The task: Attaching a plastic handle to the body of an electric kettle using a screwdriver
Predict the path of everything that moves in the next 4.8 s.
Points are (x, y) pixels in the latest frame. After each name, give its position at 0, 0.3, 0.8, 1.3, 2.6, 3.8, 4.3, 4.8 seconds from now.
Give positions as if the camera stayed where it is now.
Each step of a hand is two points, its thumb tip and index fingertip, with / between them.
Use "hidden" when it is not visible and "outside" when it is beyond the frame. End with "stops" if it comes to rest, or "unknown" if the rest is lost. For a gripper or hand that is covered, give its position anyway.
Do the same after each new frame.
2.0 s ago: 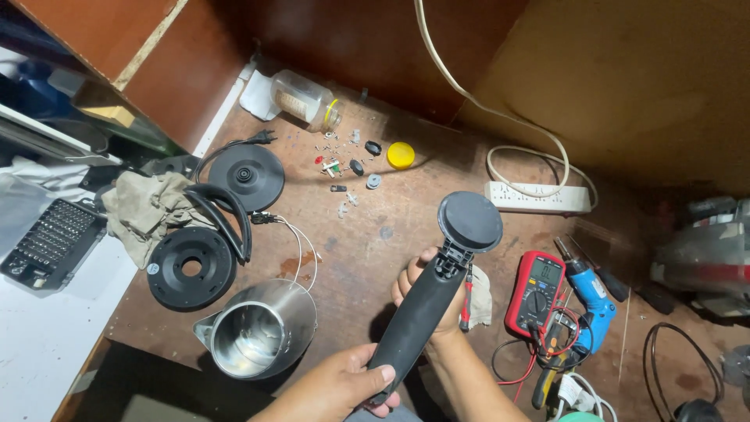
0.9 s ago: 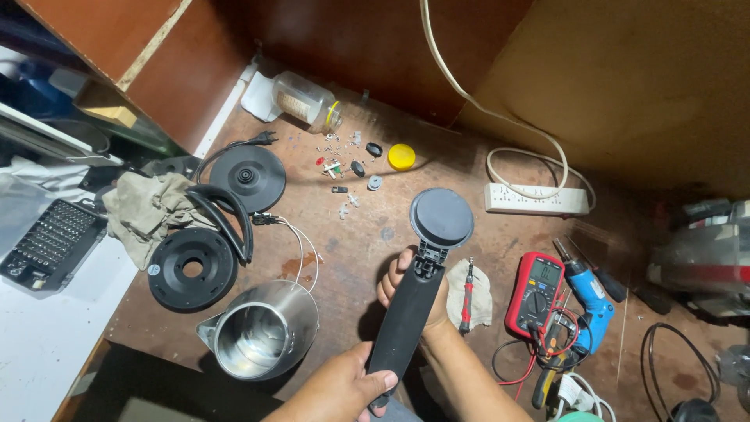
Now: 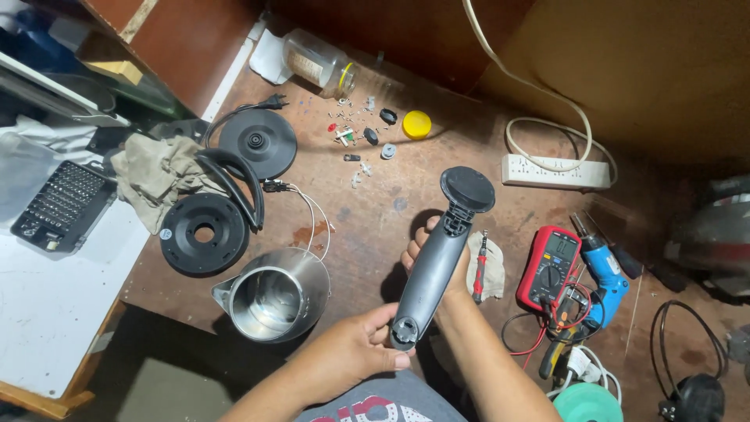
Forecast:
stainless steel kettle body: (277, 297) (277, 297) (277, 297) (277, 297) (277, 297) (300, 314) (279, 305) (288, 295)
curved black handle cover with round lid: (436, 267) (437, 269) (427, 269) (413, 269) (405, 273) (313, 250) (264, 239) (275, 234)
black plastic inner handle piece: hidden hidden hidden hidden (414, 294) (342, 290) (298, 286) (304, 277)
left hand: (408, 363)/(422, 314) (415, 370)/(413, 348) (408, 358)/(407, 346) (417, 342)/(389, 328) (392, 304)/(404, 282) (263, 309)/(261, 316) (249, 292)/(249, 295) (264, 275)/(267, 277)
right hand: (445, 222)/(432, 228) (445, 224)/(430, 229) (427, 228)/(419, 235) (436, 230)/(398, 247) (435, 262)/(421, 266) (316, 276)/(336, 250) (254, 258)/(285, 234) (254, 252)/(283, 229)

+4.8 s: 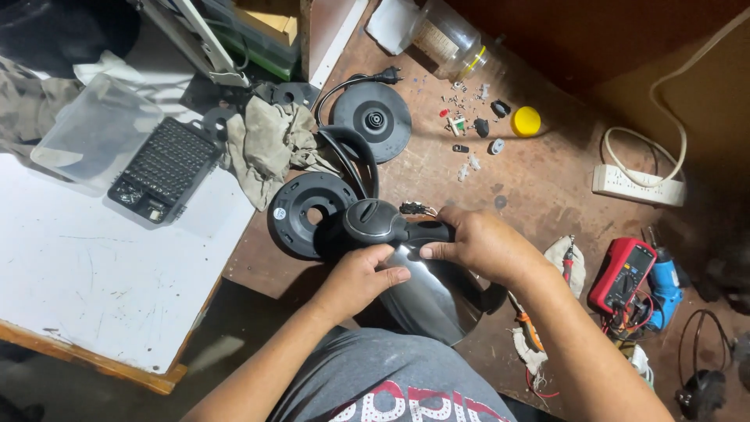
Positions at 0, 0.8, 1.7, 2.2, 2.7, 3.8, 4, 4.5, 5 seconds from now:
stainless steel kettle body: (429, 294) (412, 288) (442, 277) (428, 278) (433, 277) (448, 267) (452, 267) (461, 266) (462, 271)
curved black handle cover with round lid: (422, 232) (409, 230) (411, 296) (416, 330) (424, 333) (457, 310) (461, 308) (466, 299) (490, 285)
black plastic inner handle piece: (469, 285) (441, 270) (410, 311) (426, 309) (432, 312) (457, 322) (464, 322) (470, 320) hidden
left hand: (406, 272)/(399, 272) (397, 246)/(391, 248) (384, 318)/(413, 290) (375, 318)/(405, 291) (401, 301)/(408, 299) (467, 335)/(486, 300) (469, 330)/(486, 299) (475, 321)/(491, 292) (489, 305)/(501, 275)
right hand: (417, 254)/(431, 228) (432, 220)/(424, 240) (429, 318)/(425, 309) (473, 340)/(463, 329) (473, 340)/(458, 337) (466, 328)/(463, 316) (466, 323)/(463, 312) (477, 320)/(484, 295) (466, 306)/(470, 294)

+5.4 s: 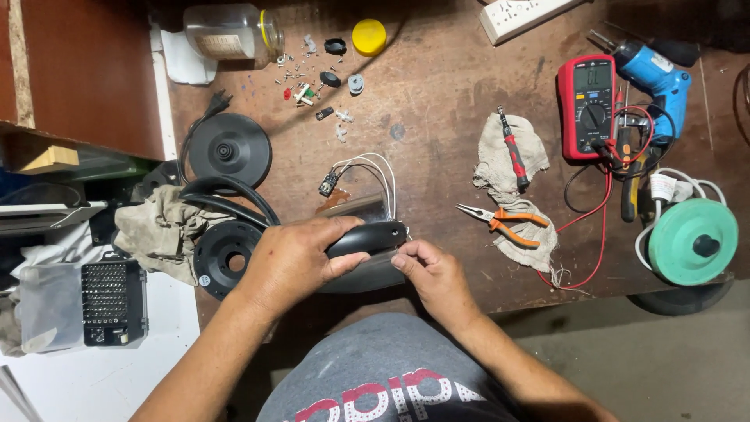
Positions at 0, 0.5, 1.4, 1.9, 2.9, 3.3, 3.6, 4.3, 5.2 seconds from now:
stainless steel kettle body: (352, 238) (352, 240) (354, 255) (352, 262) (337, 243) stops
curved black handle cover with round lid: (355, 239) (358, 242) (270, 233) (225, 281) (296, 348) (340, 301) (347, 311) (291, 337) (427, 20)
black plastic inner handle piece: hidden hidden (298, 260) (254, 275) (339, 326) (381, 317) (395, 327) (342, 356) (300, 372)
left hand: (367, 258)/(365, 221) (366, 261)/(364, 224) (286, 252)/(278, 212) (208, 248)/(243, 228) (313, 297)/(352, 276) (361, 338)/(335, 294) (365, 337)/(333, 295) (373, 377)/(356, 331) (323, 405)/(295, 320)
right hand: (392, 256)/(393, 257) (396, 257)/(398, 259) (395, 261)/(401, 262) (403, 279)/(412, 282) (370, 295)/(333, 265) (429, 276)/(394, 251) (444, 288)/(403, 262) (409, 315)/(385, 287) (511, 104)/(495, 108)

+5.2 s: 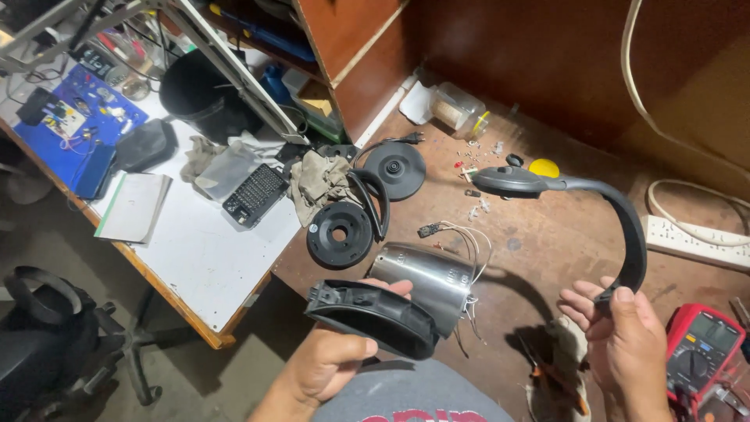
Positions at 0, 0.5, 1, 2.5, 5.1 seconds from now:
stainless steel kettle body: (422, 285) (422, 285) (422, 285) (407, 263) hidden
curved black handle cover with round lid: (598, 193) (582, 249) (583, 256) stops
black plastic inner handle piece: (373, 318) (359, 286) (388, 260) (401, 290) hidden
left hand: (373, 346)/(390, 289) (359, 286)/(367, 256) (386, 251)/(399, 236) (370, 268)/(383, 264) unknown
right hand: (621, 289)/(606, 283) (586, 306)/(576, 314) (431, 284)/(425, 288) (422, 323)/(437, 312) unknown

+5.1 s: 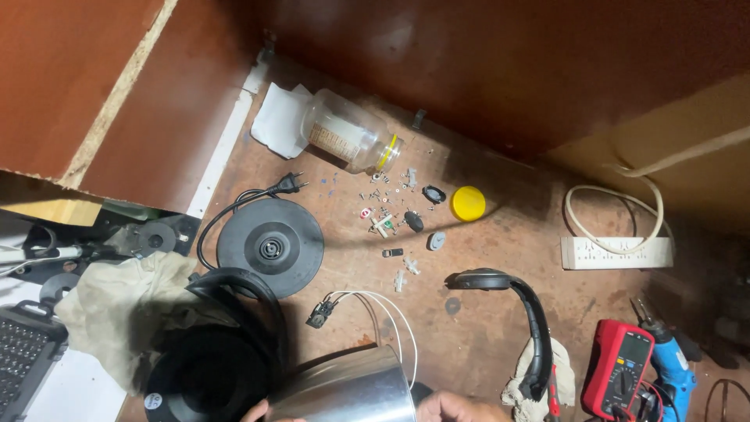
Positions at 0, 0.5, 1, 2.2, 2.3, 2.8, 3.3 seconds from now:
stainless steel kettle body: hidden hidden (352, 392) (348, 402) (348, 402) (347, 407) (382, 395)

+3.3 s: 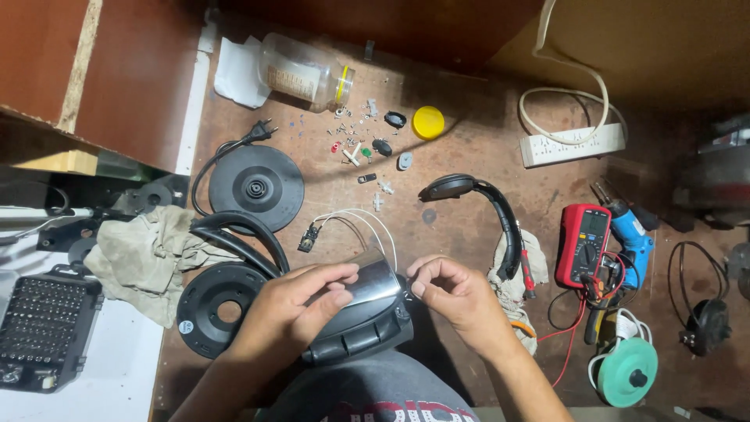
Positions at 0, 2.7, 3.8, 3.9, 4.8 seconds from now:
stainless steel kettle body: (357, 293) (357, 293) (357, 293) (357, 293) (380, 291)
black plastic inner handle piece: (357, 334) (357, 334) (357, 334) (357, 334) (388, 318)
screwdriver with dark grey and orange grip: (640, 213) (641, 204) (468, 274) (470, 276) (505, 266)
small metal screw: (412, 281) hidden (367, 294) (369, 296) (402, 273)
right hand: (414, 286)/(417, 292) (640, 210)/(645, 203) (502, 275)/(494, 250) (504, 279)/(496, 252) (551, 271)/(542, 251)

